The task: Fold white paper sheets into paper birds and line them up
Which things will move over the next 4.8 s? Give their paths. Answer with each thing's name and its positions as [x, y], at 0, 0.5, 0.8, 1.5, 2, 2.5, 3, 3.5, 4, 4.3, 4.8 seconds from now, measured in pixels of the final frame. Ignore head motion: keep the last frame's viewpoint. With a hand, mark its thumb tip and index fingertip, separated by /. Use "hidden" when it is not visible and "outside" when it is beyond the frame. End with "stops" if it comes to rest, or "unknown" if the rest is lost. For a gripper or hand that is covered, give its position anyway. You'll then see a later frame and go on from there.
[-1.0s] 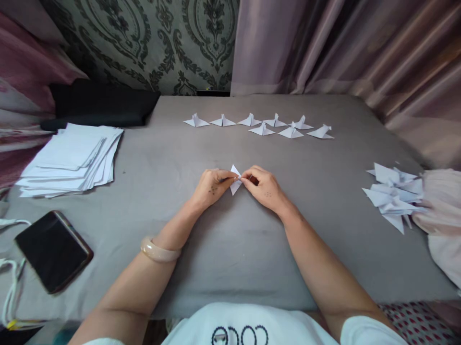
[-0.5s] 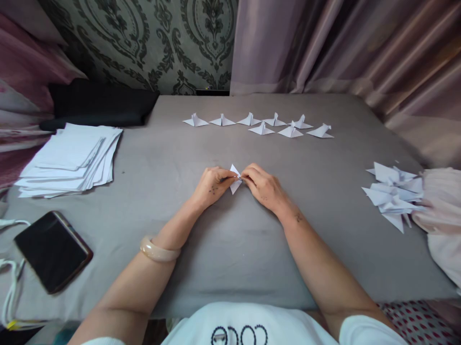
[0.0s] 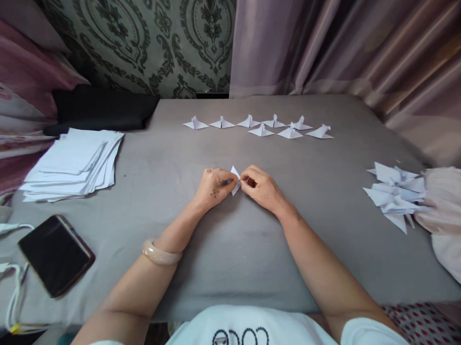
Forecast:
left hand: [235, 181]/[239, 182] [234, 184]/[235, 173] [232, 182]/[232, 179] [229, 180]/[224, 186] [219, 177]/[222, 177] [227, 182]/[227, 176] [231, 180]/[234, 178] [230, 181]/[234, 178] [231, 179]/[233, 182] [232, 179]/[234, 182] [232, 179]/[236, 179]
right hand: [243, 182]/[242, 184] [253, 181]/[248, 174] [253, 181]/[249, 175] [249, 182]/[244, 180] [244, 183]/[242, 181] [239, 180]/[238, 179] [241, 180]/[239, 181] [240, 183]/[237, 184] [232, 174]/[235, 183] stops

